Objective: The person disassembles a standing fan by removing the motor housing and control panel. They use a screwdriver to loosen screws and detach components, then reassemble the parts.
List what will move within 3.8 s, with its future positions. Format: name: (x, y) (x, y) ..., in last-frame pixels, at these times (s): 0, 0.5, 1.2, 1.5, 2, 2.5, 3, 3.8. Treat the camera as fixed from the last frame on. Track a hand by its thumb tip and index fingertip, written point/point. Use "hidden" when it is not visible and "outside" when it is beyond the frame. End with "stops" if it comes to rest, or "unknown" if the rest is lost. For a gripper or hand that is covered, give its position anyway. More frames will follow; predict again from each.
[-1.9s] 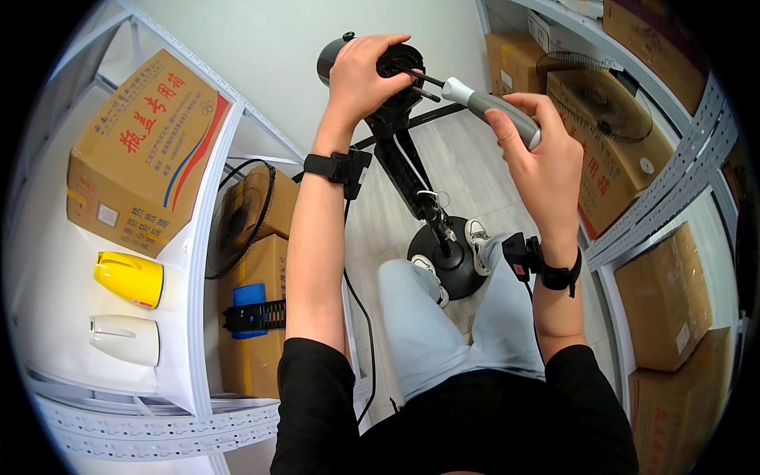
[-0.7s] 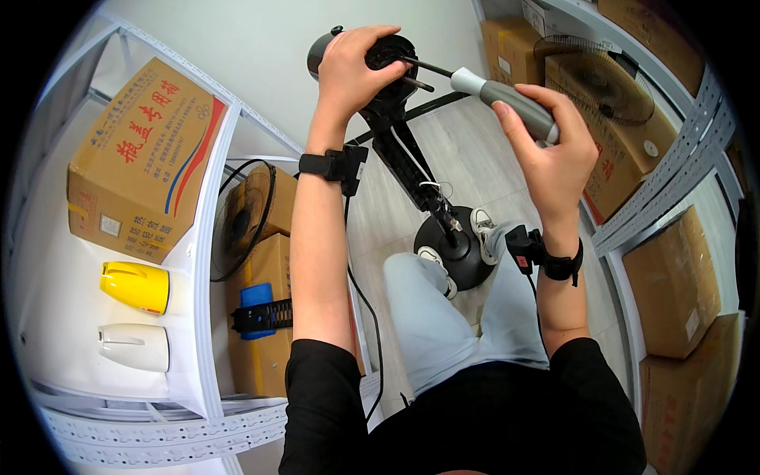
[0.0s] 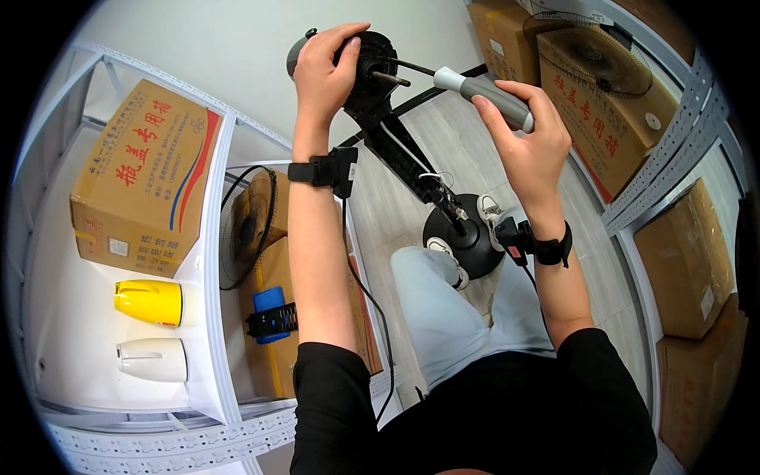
grey-handled screwdriver: (467, 87) (464, 87) (465, 87) (462, 86) (484, 94) (436, 116) (432, 119) (428, 121)
left hand: (357, 41)/(367, 28) (358, 40)/(367, 27) (349, 34)/(360, 25) (334, 27)/(364, 24) (327, 31)/(360, 26) (315, 28)/(359, 28) stops
right hand: (479, 100)/(501, 88) (472, 97)/(498, 92) (477, 101)/(498, 88) (475, 104)/(492, 83) (496, 116)/(517, 96) (447, 138)/(469, 112) (445, 145)/(464, 118) (443, 145)/(461, 120)

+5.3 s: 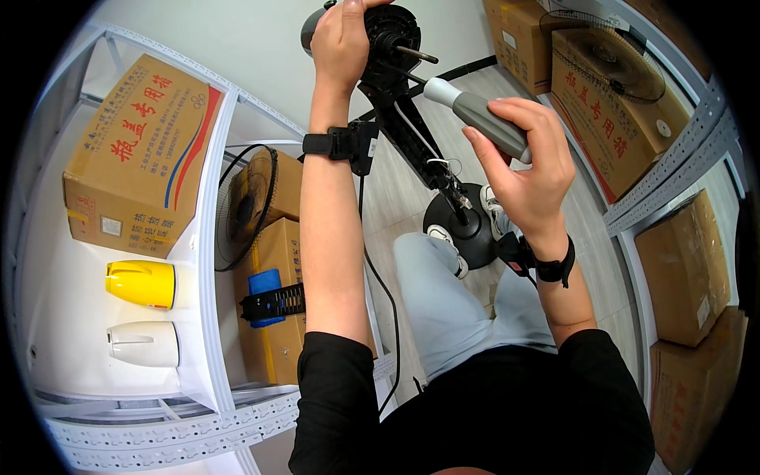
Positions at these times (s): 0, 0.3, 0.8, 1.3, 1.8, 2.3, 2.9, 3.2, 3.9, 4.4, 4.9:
grey-handled screwdriver: (460, 102) (454, 101) (448, 99) (456, 96) (454, 93) (454, 96) (488, 111) (479, 103) (474, 102) (475, 98) (475, 94)
right hand: (471, 131)/(494, 108) (465, 132)/(488, 106) (477, 134)/(470, 127) (470, 127)/(494, 98) (476, 124)/(476, 101) (469, 123)/(486, 96) (496, 131)/(519, 114) (489, 122)/(511, 106) (482, 125)/(504, 104) (486, 114)/(503, 97) (498, 126)/(489, 117)

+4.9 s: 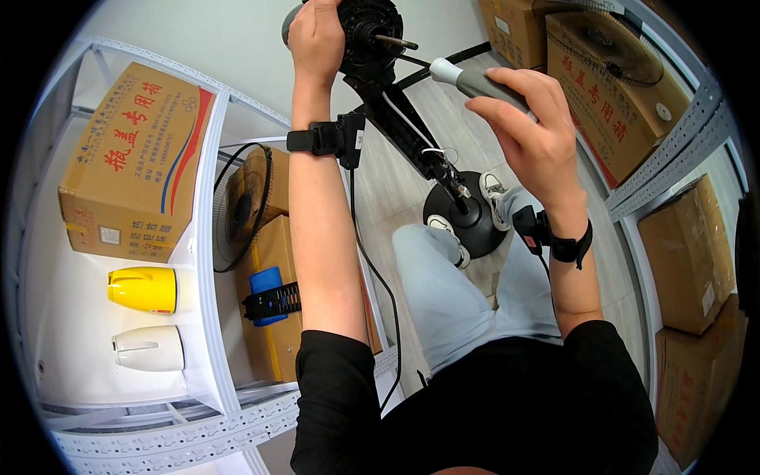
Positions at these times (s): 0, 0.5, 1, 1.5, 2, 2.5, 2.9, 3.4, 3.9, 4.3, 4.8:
grey-handled screwdriver: (463, 80) (469, 79) (467, 80) (476, 87) (522, 117) (508, 135) (512, 168) (503, 170) (484, 194) (499, 194) (500, 196)
black standing fan: (385, 103) (387, 103) (387, 104) (386, 105) (386, 104) (396, 119) (402, 127) (403, 111) (407, 118) (413, 124) (423, 122)
right hand: (490, 113)/(478, 103) (483, 94)/(505, 80) (481, 101)/(500, 75) (493, 104)/(513, 85) (537, 105)/(543, 100) (510, 108)/(498, 100) (503, 140)/(500, 140) (483, 151)/(488, 150) (464, 182)/(470, 181) (482, 174)/(486, 171) (486, 175)/(488, 172)

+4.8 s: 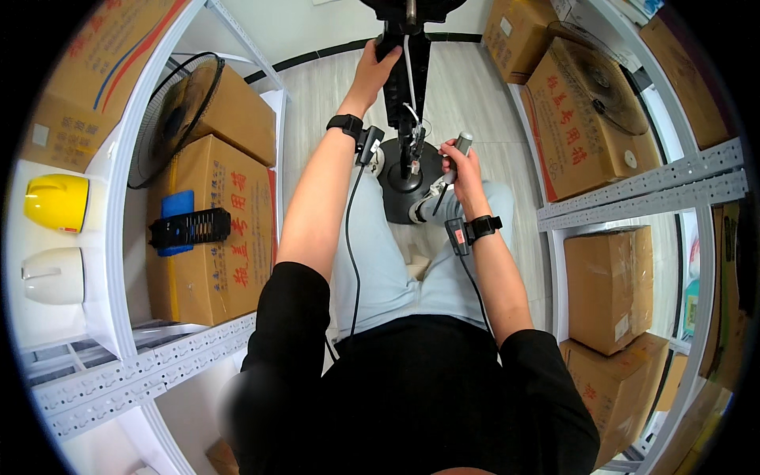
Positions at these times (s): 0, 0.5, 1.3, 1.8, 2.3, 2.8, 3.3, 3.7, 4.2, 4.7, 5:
grey-handled screwdriver: (452, 170) (443, 162) (446, 174) (452, 180) (398, 189) (414, 179) (451, 178) (447, 151) (442, 146) (464, 179) (459, 186)
black slotted control panel cover: (190, 228) (190, 228) (178, 241) (205, 243) (311, 171) (354, 153) (352, 151) (348, 138) (343, 129) (348, 140) (352, 154)
black switch block with wires: (413, 160) (413, 160) (413, 160) (413, 160) (413, 160) (413, 160) (413, 160) (413, 160) (421, 145) (443, 163) (430, 165)
left hand: (402, 50)/(396, 40) (331, 134)/(336, 131) (216, 225)/(218, 221) (246, 248)/(249, 238) (324, 201)/(330, 194) (344, 157)/(362, 154) (344, 149)/(365, 155) (358, 153)/(366, 155) (358, 155)/(372, 158) (348, 150)/(365, 156) (354, 153)/(359, 151)
right hand: (445, 145)/(448, 144) (435, 146)/(436, 143) (441, 147)/(444, 147) (442, 154)/(446, 152) (372, 188)/(379, 183) (393, 178)/(392, 167) (434, 159)/(439, 154) (434, 137)/(441, 131) (429, 135)/(432, 137) (455, 150)/(456, 158) (450, 154)/(445, 158)

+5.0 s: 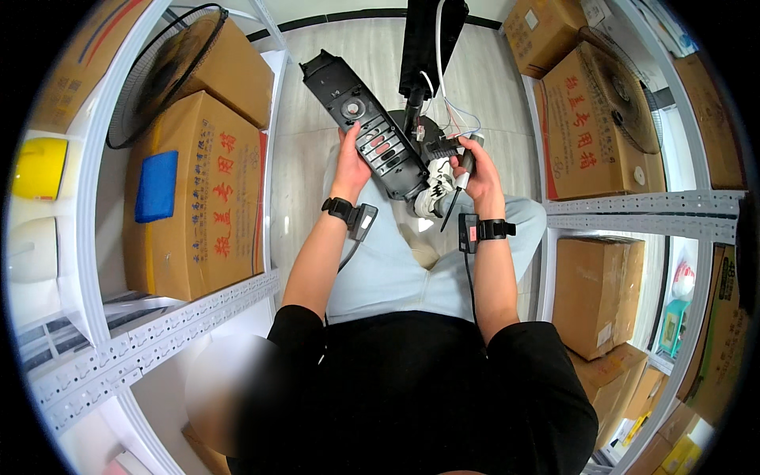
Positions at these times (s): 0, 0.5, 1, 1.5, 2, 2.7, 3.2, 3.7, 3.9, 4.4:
grey-handled screwdriver: (465, 172) (443, 167) (422, 169) (418, 161) (424, 165) (453, 161) (453, 164) (492, 152) (470, 136) (432, 135)
black switch block with wires: (443, 147) (417, 149) (389, 149) (391, 143) (391, 146) (391, 148) (387, 149) (388, 152) stops
left hand: (356, 123)/(362, 121) (365, 123)/(370, 114) (375, 129)/(363, 112) (376, 130)/(368, 112) (379, 130)/(373, 117) (375, 128)/(373, 118) (372, 129)/(368, 118) (377, 132)/(369, 118) (380, 132)/(372, 118) (383, 134)/(377, 119)
right hand: (461, 137)/(454, 141) (425, 142)/(425, 145) (401, 162)/(417, 160) (398, 157)/(413, 154) (404, 164)/(420, 157) (432, 154)/(440, 156) (433, 158)/(441, 157) (465, 143)/(484, 135) (456, 143)/(474, 130) (418, 143)/(433, 126)

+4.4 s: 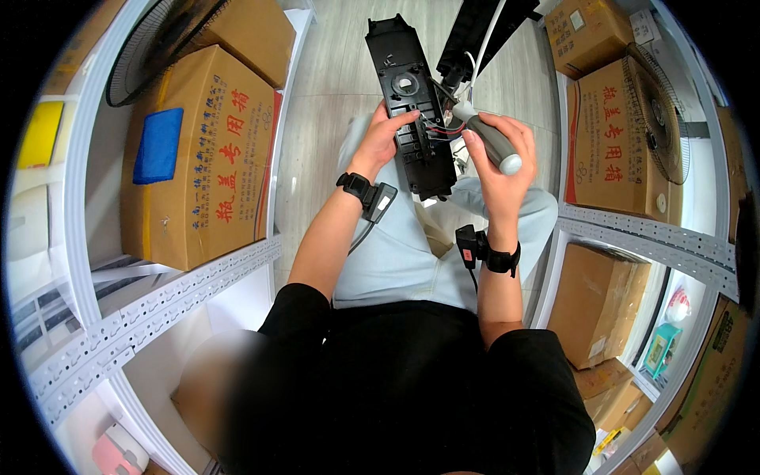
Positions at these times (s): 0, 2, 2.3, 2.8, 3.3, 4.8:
grey-handled screwdriver: (480, 127) (466, 121) (458, 108) (448, 86) (442, 76) (489, 130)
left hand: (416, 112)/(410, 95) (414, 109)/(417, 98) (417, 112)/(416, 99) (414, 109)/(418, 98) (416, 110)/(419, 99) (420, 114)/(382, 76)
right hand: (463, 133)/(482, 118) (452, 126)/(468, 110) (444, 113)/(459, 98) (433, 88)/(447, 76) (428, 80)/(441, 66) (489, 133)/(496, 120)

